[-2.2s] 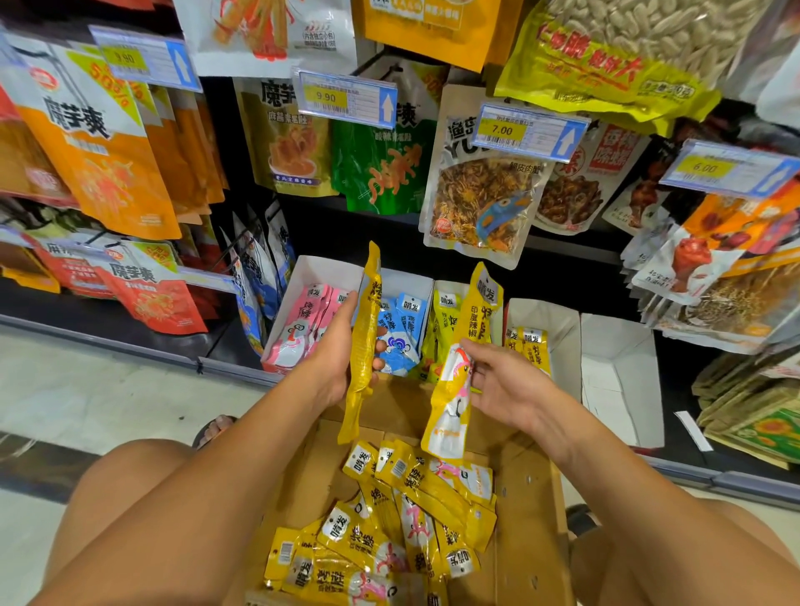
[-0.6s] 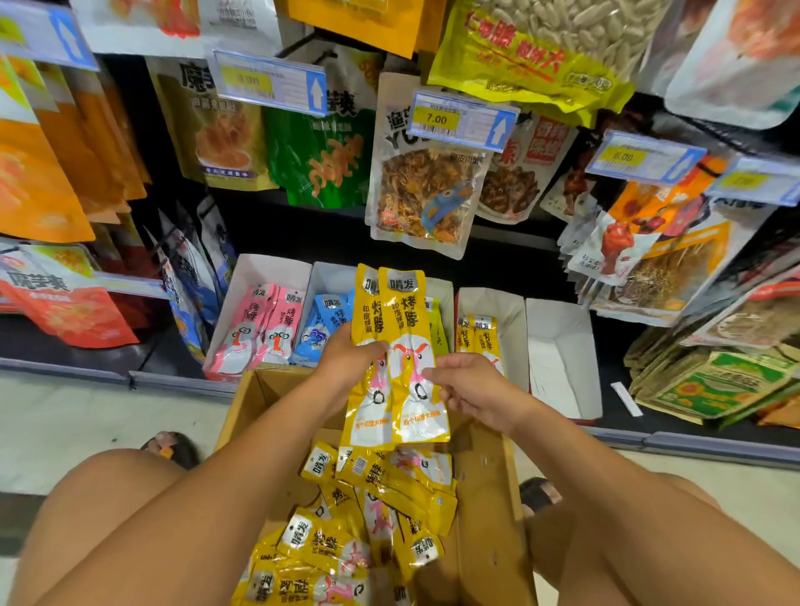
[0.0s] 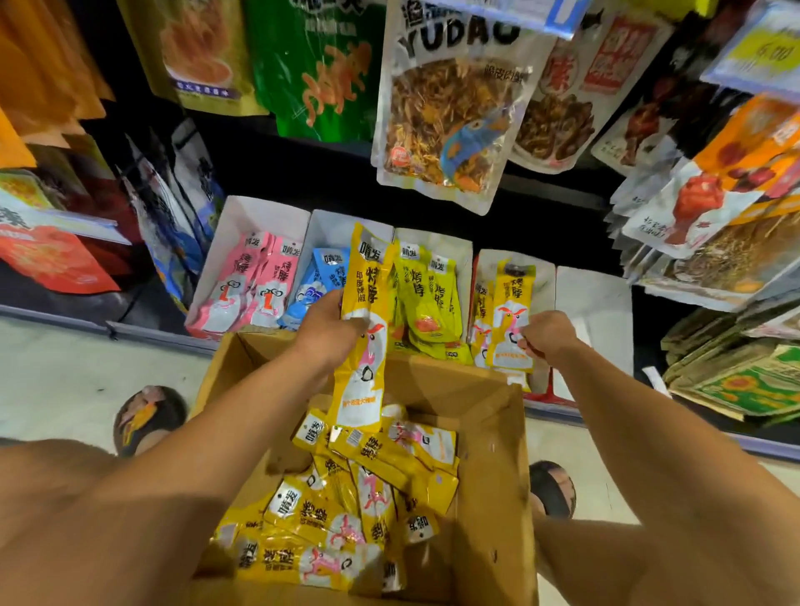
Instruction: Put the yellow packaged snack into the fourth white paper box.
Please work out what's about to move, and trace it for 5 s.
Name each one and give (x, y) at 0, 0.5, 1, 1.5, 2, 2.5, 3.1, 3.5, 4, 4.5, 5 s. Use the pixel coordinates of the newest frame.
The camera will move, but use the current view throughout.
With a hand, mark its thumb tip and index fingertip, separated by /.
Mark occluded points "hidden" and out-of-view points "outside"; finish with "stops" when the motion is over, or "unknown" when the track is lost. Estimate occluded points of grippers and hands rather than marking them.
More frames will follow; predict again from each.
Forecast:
yellow snack packet: (511, 319) (483, 328) stops
yellow snack packet: (366, 331) (367, 329) (366, 327) (375, 323) (433, 310) (521, 323) (507, 333) stops
left hand: (365, 321)/(371, 303) (367, 323)/(371, 303) (368, 320)/(371, 302) (377, 323)/(364, 298) (393, 327)/(381, 299) (384, 396)/(376, 348) (377, 403)/(371, 351) (373, 402)/(373, 349) (296, 438)/(306, 379) (227, 534)/(232, 476) (231, 534)/(236, 481)
right hand: (521, 337)/(523, 332) (491, 354)/(490, 343) (479, 339)/(491, 318) (374, 344)/(397, 302) (421, 329)/(451, 294) (503, 328)/(526, 319) (494, 339)/(518, 338) (490, 339)/(510, 335) (406, 393)/(417, 362) (358, 521)/(364, 477) (330, 531)/(333, 495)

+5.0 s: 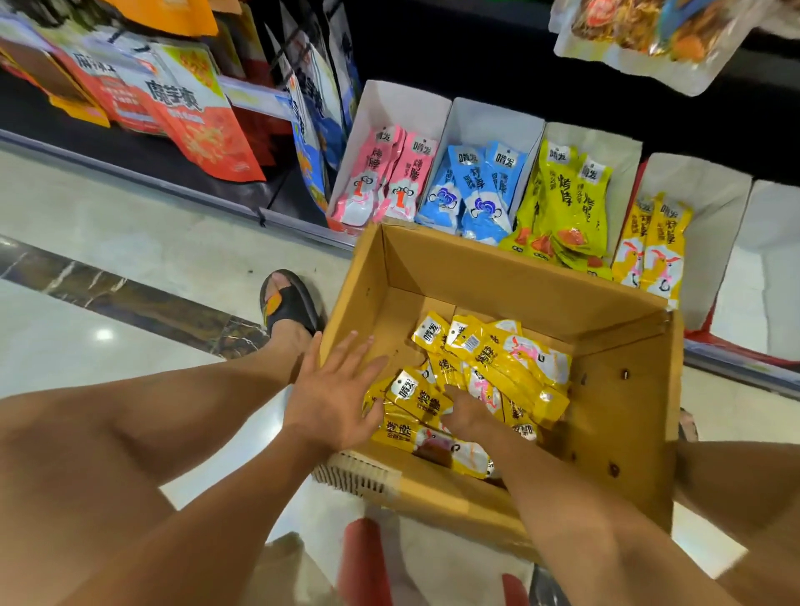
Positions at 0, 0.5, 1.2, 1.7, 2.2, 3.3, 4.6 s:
yellow snack packet: (435, 407) (446, 417) (446, 368) (439, 372) (417, 361) (423, 310) (541, 227)
yellow snack packet: (429, 444) (429, 444) (429, 444) (429, 444) (429, 444) (513, 350) (583, 270)
left hand: (380, 398)/(381, 358) (380, 396)/(384, 364) (443, 369)/(435, 352) (438, 375)/(443, 368) (415, 358)/(423, 357) (427, 295)/(432, 283) (550, 259)/(549, 231)
right hand: (445, 418)/(446, 390) (451, 405)/(464, 419) (473, 345)/(468, 358) (466, 352)/(459, 366) (491, 432)/(490, 443) (534, 288)/(548, 304) (676, 157)/(653, 177)

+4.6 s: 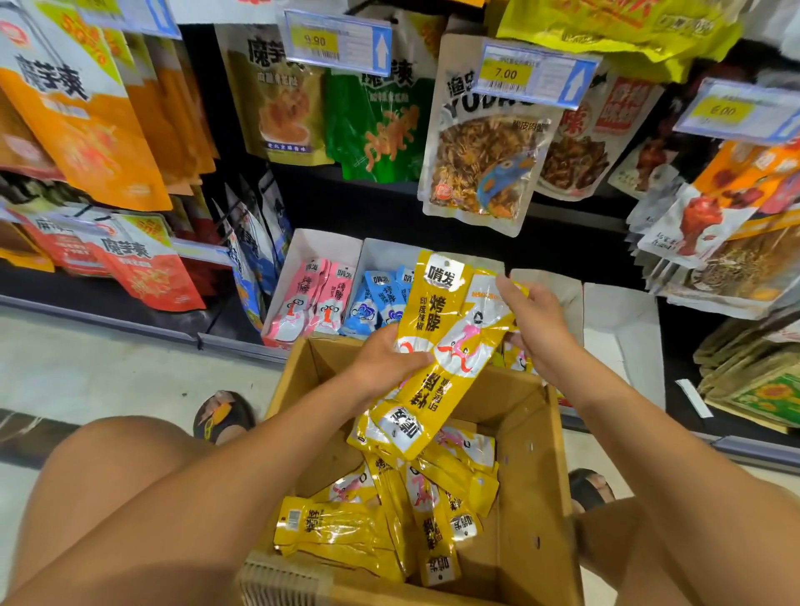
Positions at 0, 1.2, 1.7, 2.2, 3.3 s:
yellow snack packet: (422, 331) (397, 286) (404, 329) (403, 325) (430, 331)
yellow snack packet: (455, 360) (436, 356) (446, 372) (446, 338) (542, 328)
left hand: (431, 354)/(428, 333) (396, 297)/(396, 278) (417, 320)/(404, 308) (422, 333)/(419, 321) (431, 327)/(428, 321)
right hand: (491, 281)/(489, 292) (468, 352)/(462, 336) (478, 302)/(482, 304) (473, 300)/(477, 303) (536, 341)/(547, 349)

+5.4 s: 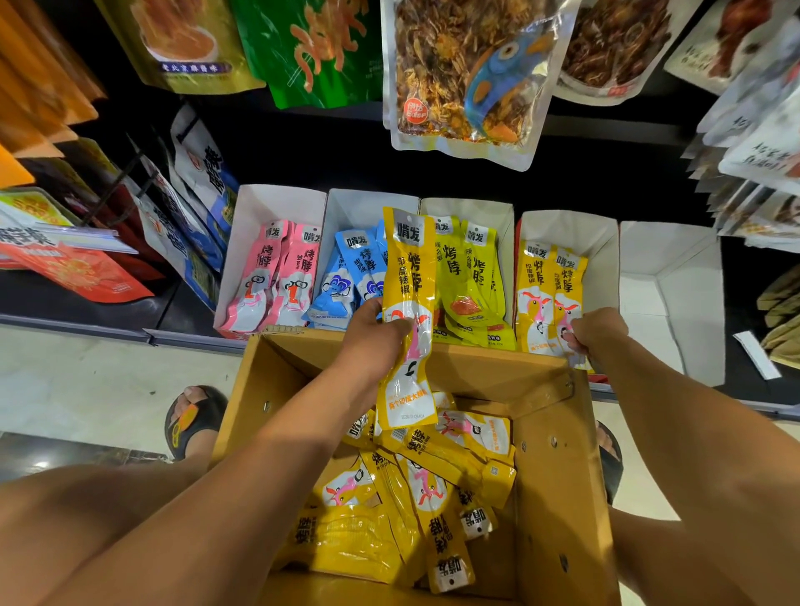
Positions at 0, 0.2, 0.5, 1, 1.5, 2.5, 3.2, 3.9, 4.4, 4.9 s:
yellow snack packet: (408, 320) (409, 320) (408, 320) (410, 316) (417, 307) (551, 291) (574, 304) (579, 292) (579, 306) (579, 306)
yellow snack packet: (569, 307) (572, 306) (574, 308) (569, 304) (572, 289) hidden hidden hidden hidden hidden
left hand: (408, 321)/(413, 306) (409, 322)/(414, 307) (408, 322)/(415, 307) (408, 320)/(415, 305) (405, 294)/(412, 298) (445, 343)/(442, 306) (428, 388)/(419, 333) (419, 387)/(418, 338) (374, 452)/(377, 394) (336, 585)/(331, 523)
right hand: (575, 329)/(577, 326) (580, 330)/(582, 334) (579, 316)/(583, 328) (533, 312)/(539, 299) (473, 300)/(479, 268) (534, 299)/(567, 266) (556, 316)/(579, 300) (549, 323)/(570, 301) (508, 407)/(523, 356) (439, 539)/(447, 485)

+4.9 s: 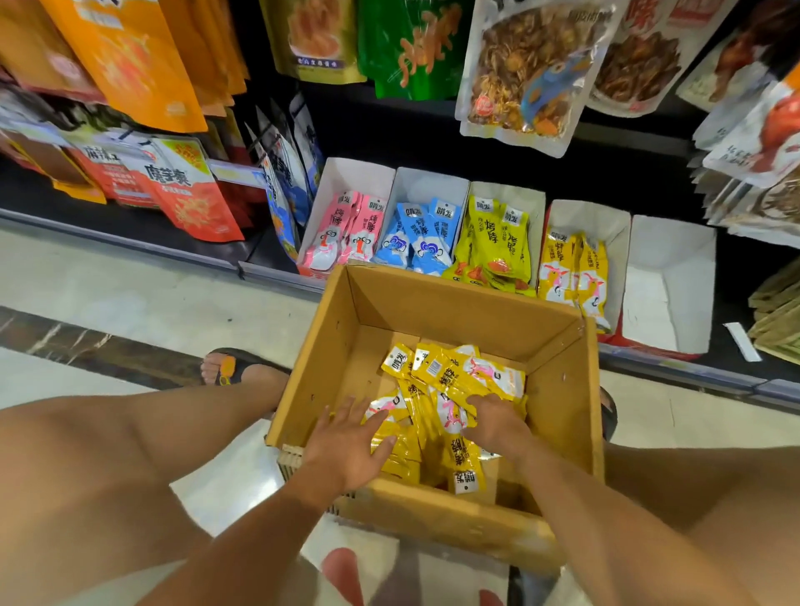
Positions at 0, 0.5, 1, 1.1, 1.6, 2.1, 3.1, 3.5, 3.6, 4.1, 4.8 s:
yellow snack packet: (455, 431) (455, 431) (453, 412) (455, 409) (442, 406) (425, 420) (386, 401) (384, 386) (384, 368) (395, 276) (456, 234)
yellow snack packet: (465, 384) (465, 384) (465, 384) (465, 384) (465, 384) (465, 384) (468, 380) (459, 381) (453, 370) (474, 282) (526, 228)
left hand: (391, 435)/(386, 404) (384, 431)/(385, 403) (384, 433)/(385, 404) (385, 433)/(385, 405) (400, 419)/(400, 390) (432, 421)/(424, 417) (390, 399)/(392, 400) (391, 381)/(391, 380) (391, 369)/(390, 367) (408, 277)/(408, 271) (465, 230)/(470, 229)
right hand: (463, 434)/(471, 402) (454, 472)/(471, 465) (470, 438)/(473, 445) (476, 431)/(476, 436) (481, 392)/(478, 398) (443, 357)/(443, 361) (481, 393)/(485, 381) (470, 381)/(475, 387) (466, 370)/(471, 376) (482, 268)/(488, 272) (516, 234)/(514, 236)

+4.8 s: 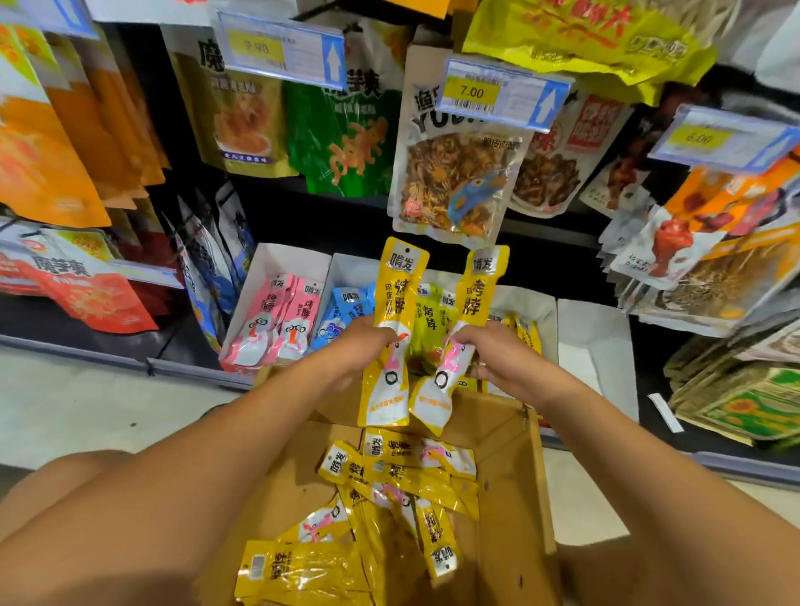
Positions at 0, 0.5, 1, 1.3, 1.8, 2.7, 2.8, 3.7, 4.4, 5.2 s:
yellow snack packet: (392, 332) (396, 340) (393, 338) (404, 340) (414, 350) (410, 344) (413, 346) (535, 347) (526, 357) (525, 365)
yellow snack packet: (460, 340) (428, 349) (423, 351) (440, 351) (516, 349) (494, 351) stops
left hand: (400, 334)/(405, 331) (427, 344)/(409, 343) (413, 350)/(412, 342) (413, 345)/(418, 344) (407, 354)/(413, 351) (402, 346)/(410, 343) (403, 347)/(413, 343) (402, 400)/(395, 361) (401, 404)/(394, 363) (322, 444)/(323, 391)
right hand: (451, 339)/(450, 338) (433, 342)/(435, 333) (425, 345)/(435, 337) (442, 348)/(458, 340) (514, 346)/(527, 351) (465, 346)/(475, 326) (431, 353)/(442, 323) (517, 343)/(538, 327) (516, 359)/(531, 348) (429, 419)/(428, 393)

